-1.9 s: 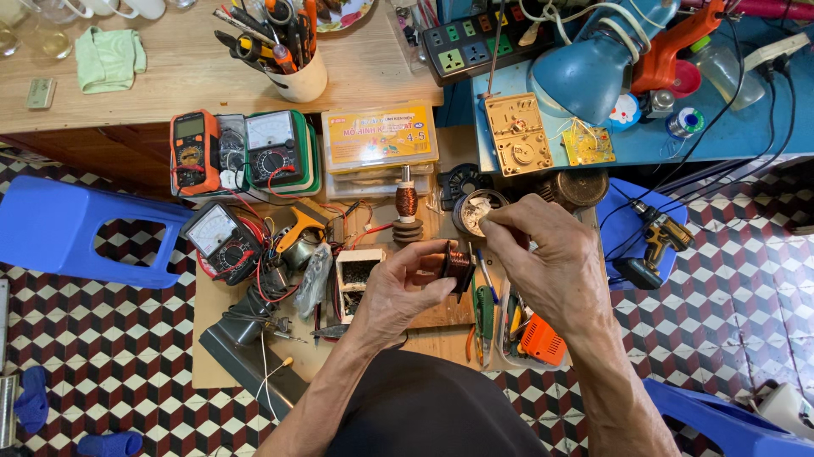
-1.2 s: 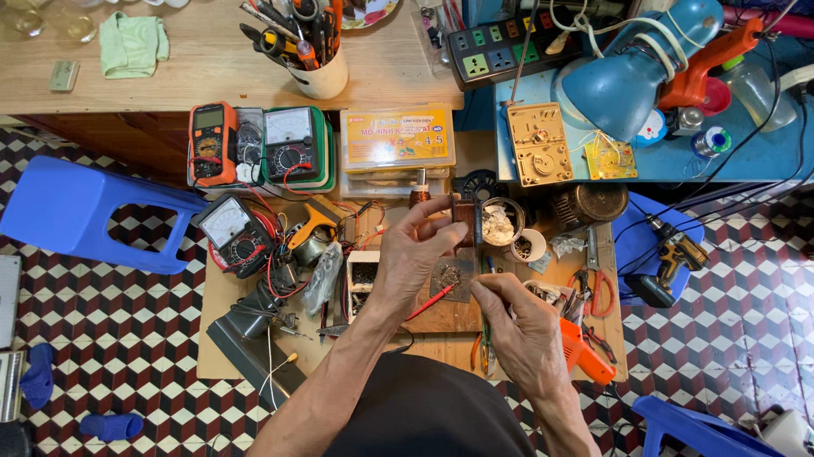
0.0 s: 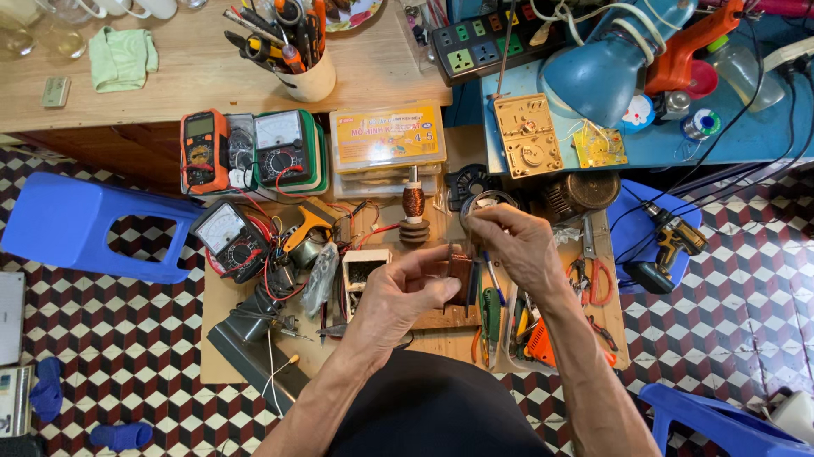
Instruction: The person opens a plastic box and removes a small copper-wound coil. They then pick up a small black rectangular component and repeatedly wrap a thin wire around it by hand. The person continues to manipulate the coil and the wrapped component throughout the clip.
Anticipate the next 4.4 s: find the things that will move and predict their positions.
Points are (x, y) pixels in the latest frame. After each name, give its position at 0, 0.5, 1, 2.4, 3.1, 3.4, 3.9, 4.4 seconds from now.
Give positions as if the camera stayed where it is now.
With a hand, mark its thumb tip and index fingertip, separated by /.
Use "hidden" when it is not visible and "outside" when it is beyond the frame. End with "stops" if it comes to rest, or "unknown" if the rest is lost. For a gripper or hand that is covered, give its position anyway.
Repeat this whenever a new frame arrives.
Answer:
black bobbin wound with copper wire: (462, 278) (450, 296) (449, 285) (432, 243) (446, 291) (447, 306) (440, 285) (427, 260)
thin copper wire: (466, 221) (464, 247) (463, 268) (442, 288) (442, 226) (451, 206) (466, 266) (455, 301)
left hand: (453, 287)/(454, 252) (445, 304)/(441, 273) (444, 294)/(441, 265) (424, 245)/(423, 229) (437, 294)/(440, 275) (439, 311)/(439, 284) (439, 301)/(430, 272) (425, 269)/(414, 245)
right hand: (474, 222)/(468, 220) (469, 252)/(468, 242) (471, 270)/(471, 267) (448, 298)/(444, 290) (449, 230)/(444, 223) (460, 211)/(457, 203) (475, 269)/(476, 272) (463, 307)/(462, 305)

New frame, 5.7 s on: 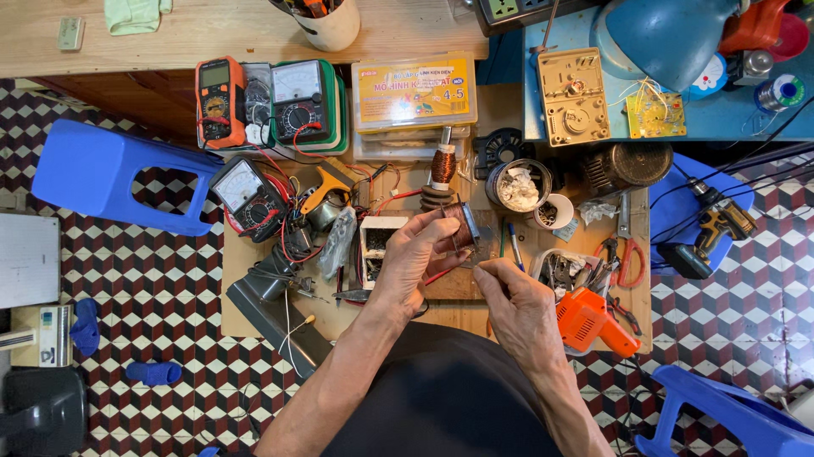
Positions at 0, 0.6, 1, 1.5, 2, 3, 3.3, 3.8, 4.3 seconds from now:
black bobbin wound with copper wire: (460, 226) (468, 240) (464, 275) (457, 267) (462, 258) (472, 230) (491, 193) (500, 184) (501, 188)
thin copper wire: (473, 265) (485, 256) (475, 237) (472, 262) (484, 261) (506, 244) (523, 214) stops
left hand: (451, 223)/(449, 213) (454, 238)/(458, 229) (449, 294)/(460, 255) (445, 284)/(444, 260) (452, 280)/(463, 262) (462, 256)/(475, 236) (479, 217)/(501, 199) (487, 206)/(502, 181) (489, 208)/(494, 172)
right hand: (480, 276)/(475, 271) (486, 260)/(478, 254) (486, 244)/(482, 235) (477, 267)/(479, 260) (490, 268)/(490, 262) (511, 251)/(512, 249) (532, 217)/(532, 218) stops

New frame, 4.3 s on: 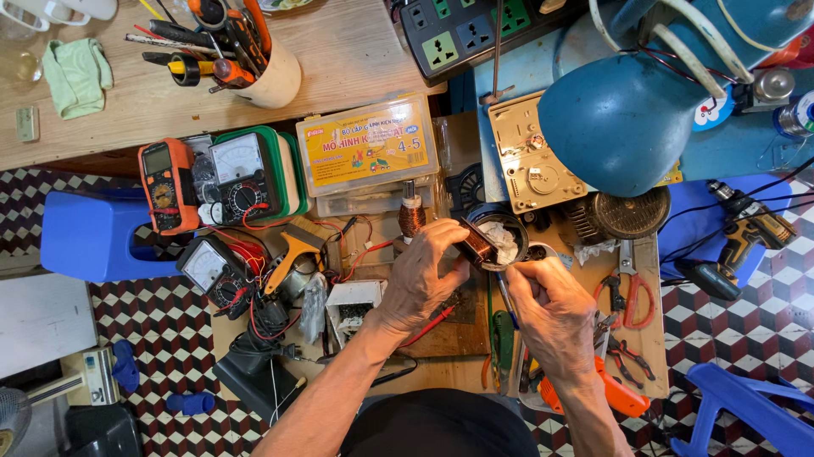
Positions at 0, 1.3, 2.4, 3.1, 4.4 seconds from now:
black bobbin wound with copper wire: (474, 244) (475, 247) (452, 240) (451, 260) (429, 275)
thin copper wire: (504, 268) (505, 264) (469, 275) (467, 257) (450, 266)
left hand: (466, 263)/(462, 232) (475, 264)/(470, 235) (447, 241)/(454, 238) (432, 259)/(442, 261) (422, 292)/(421, 267)
right hand: (510, 273)/(512, 272) (510, 268)/(512, 270) (475, 279)/(472, 279) (466, 266)/(457, 258) (457, 273)/(461, 267)

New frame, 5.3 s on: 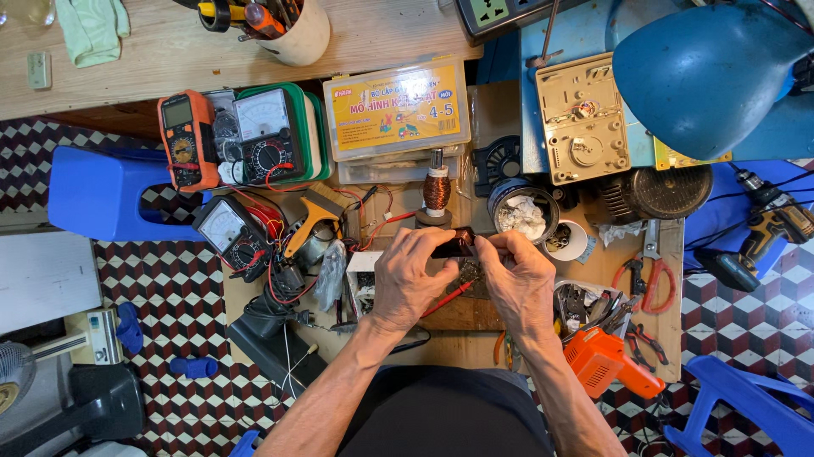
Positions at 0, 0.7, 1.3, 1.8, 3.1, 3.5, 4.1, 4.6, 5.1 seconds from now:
black bobbin wound with copper wire: (455, 244) (457, 238) (430, 205) (432, 202) (456, 265) (453, 257) (462, 253) stops
thin copper wire: (476, 239) (477, 243) (462, 250) (464, 248) (478, 227) (487, 245) (487, 246) (486, 250) (491, 252)
left hand: (450, 259)/(448, 233) (466, 250)/(451, 237) (433, 209)/(426, 207) (426, 203)/(424, 210) (453, 280)/(451, 251) (446, 273)/(445, 245) (453, 270)/(456, 242) (454, 270)/(459, 242) (455, 263)/(461, 238)
right hand: (481, 243)/(483, 248) (480, 247)/(476, 249) (469, 254)/(465, 257) (470, 250)/(466, 257) (484, 234)/(488, 226) (494, 248)/(499, 244) (498, 254)/(499, 249) stops

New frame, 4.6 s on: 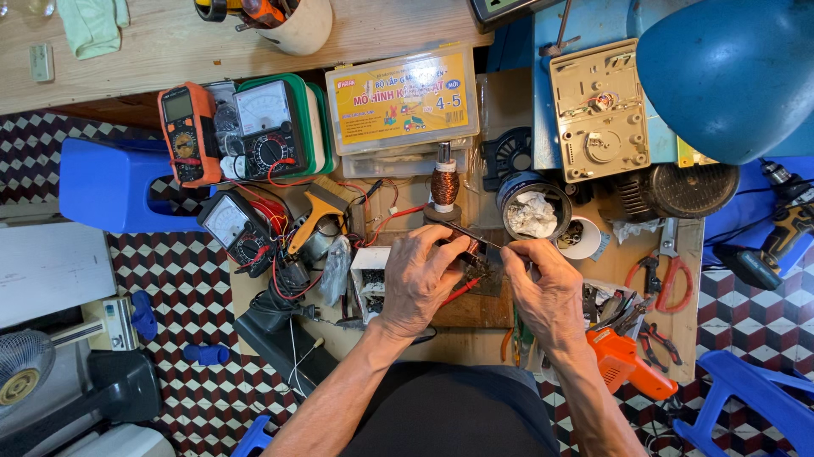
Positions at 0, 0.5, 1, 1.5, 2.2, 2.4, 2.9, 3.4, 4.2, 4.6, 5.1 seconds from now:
black bobbin wound with copper wire: (466, 245) (469, 243) (472, 246) (462, 242) (458, 240) (456, 232) (463, 229) (463, 231) (482, 284) (479, 276) (475, 260)
thin copper wire: (495, 246) (499, 249) (497, 249) (488, 255) (473, 265) (469, 274) (474, 267) (473, 254) (485, 198) (499, 213) (491, 264)
left hand: (461, 267)/(466, 239) (462, 259)/(468, 234) (462, 261)/(464, 236) (465, 257)/(451, 232) (464, 247)/(454, 233) (458, 239)/(453, 226) (462, 232)/(463, 223) (453, 232)/(458, 228) (472, 299)/(474, 268) (472, 296)/(474, 265) (474, 272)/(470, 249)
right hand: (506, 254)/(509, 250) (509, 255)/(512, 250) (505, 256)/(509, 252) (492, 262)/(495, 256) (477, 272)/(475, 271) (472, 279)/(470, 278) (477, 273)/(474, 273) (474, 261)/(470, 256) (491, 203)/(490, 193) (505, 221)/(507, 211) (498, 271)/(503, 266)

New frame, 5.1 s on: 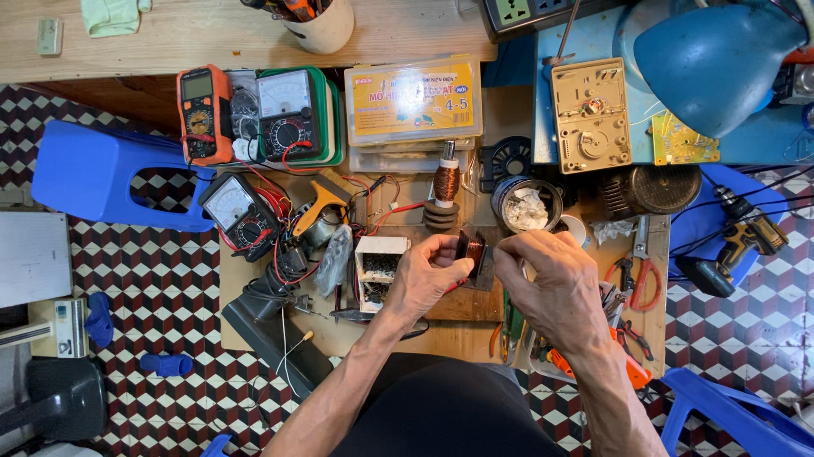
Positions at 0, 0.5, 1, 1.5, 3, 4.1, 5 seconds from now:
black bobbin wound with copper wire: (471, 254) (477, 252) (483, 238) (488, 245) (495, 215) (500, 227) (507, 264)
thin copper wire: (492, 249) (495, 268) (502, 227) (513, 257) (524, 285) (503, 271) (506, 224)
left hand: (470, 264)/(465, 245) (475, 257)/(477, 240) (484, 256)/(482, 232) (486, 258)/(482, 234) (494, 215)/(493, 197) (495, 213)/(497, 200) (500, 274)/(507, 252)
right hand: (499, 255)/(503, 251) (503, 278)/(507, 270) (515, 229)/(509, 230) (525, 259)/(519, 258) (535, 300)/(529, 292) (509, 282)/(502, 278) (511, 233)/(501, 226)

